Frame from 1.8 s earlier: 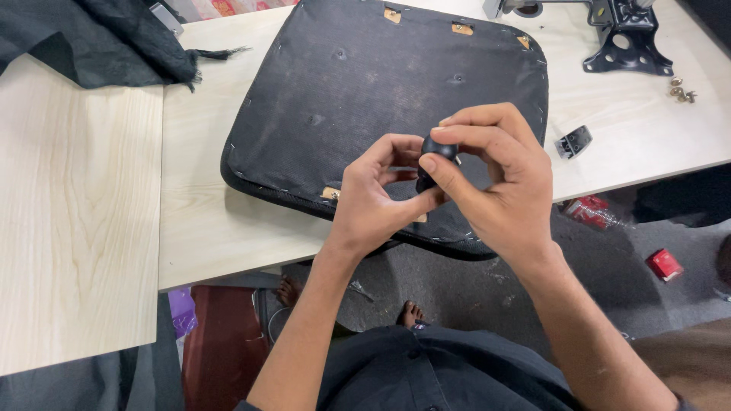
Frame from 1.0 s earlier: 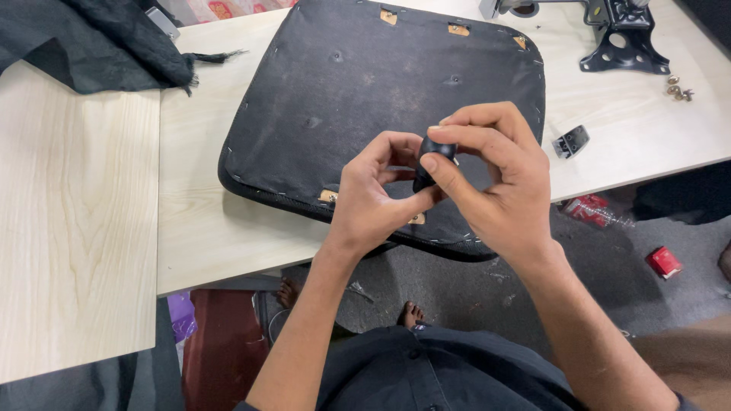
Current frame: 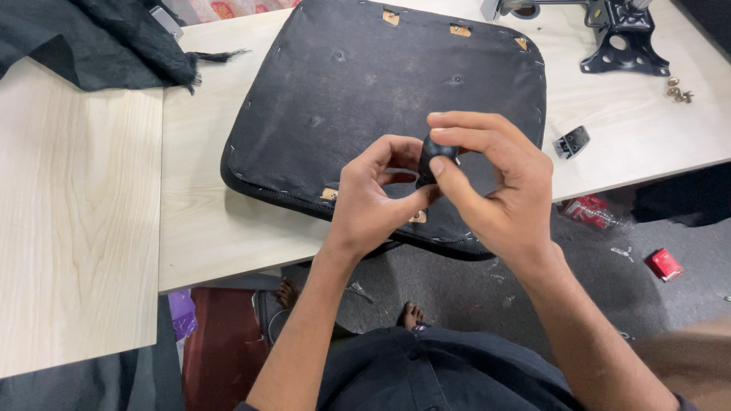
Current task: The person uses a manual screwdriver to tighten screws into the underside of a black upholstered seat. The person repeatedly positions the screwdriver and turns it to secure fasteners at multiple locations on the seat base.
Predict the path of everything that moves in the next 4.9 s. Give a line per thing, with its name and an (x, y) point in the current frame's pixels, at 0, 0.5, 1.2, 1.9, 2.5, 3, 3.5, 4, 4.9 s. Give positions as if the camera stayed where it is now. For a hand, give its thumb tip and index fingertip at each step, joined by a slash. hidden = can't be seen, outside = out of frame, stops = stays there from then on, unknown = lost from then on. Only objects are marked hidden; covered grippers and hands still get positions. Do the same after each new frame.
right hand: (438, 160)/(437, 137) (422, 166)/(436, 135) (434, 170)/(437, 143) (425, 173)/(437, 144) (437, 158)/(441, 133) (447, 162)/(447, 135) (444, 164)/(441, 140) (439, 170)/(444, 147) (432, 174)/(442, 145)

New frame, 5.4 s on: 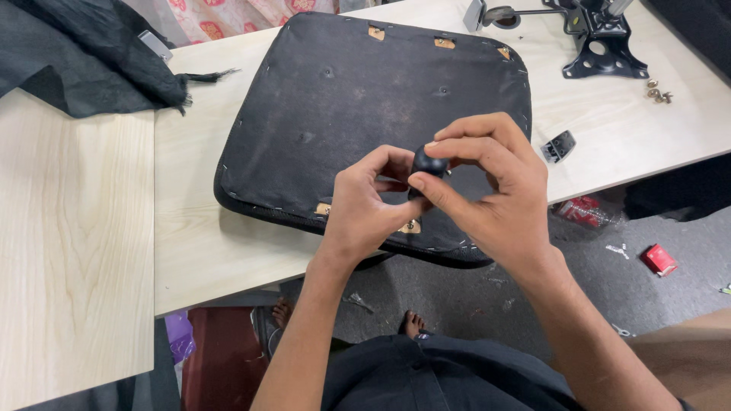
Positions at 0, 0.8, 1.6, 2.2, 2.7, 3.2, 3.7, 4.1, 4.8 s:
right hand: (422, 179)/(432, 150) (432, 166)/(430, 144) (423, 170)/(427, 146) (428, 168)/(429, 143) (423, 172)/(428, 140) (414, 188)/(424, 151) (412, 185)/(423, 153) (413, 185)/(423, 147) (419, 176)/(423, 147)

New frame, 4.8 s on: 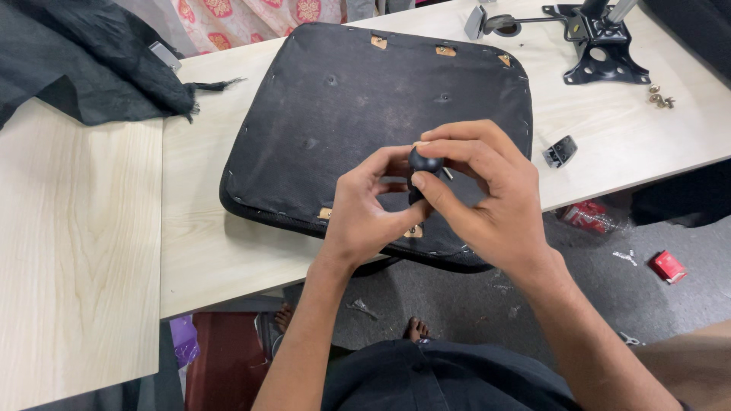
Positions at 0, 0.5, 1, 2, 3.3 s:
right hand: (418, 179)/(422, 151) (426, 169)/(426, 141) (434, 165)/(434, 142) (435, 179)/(431, 153) (421, 172)/(423, 150)

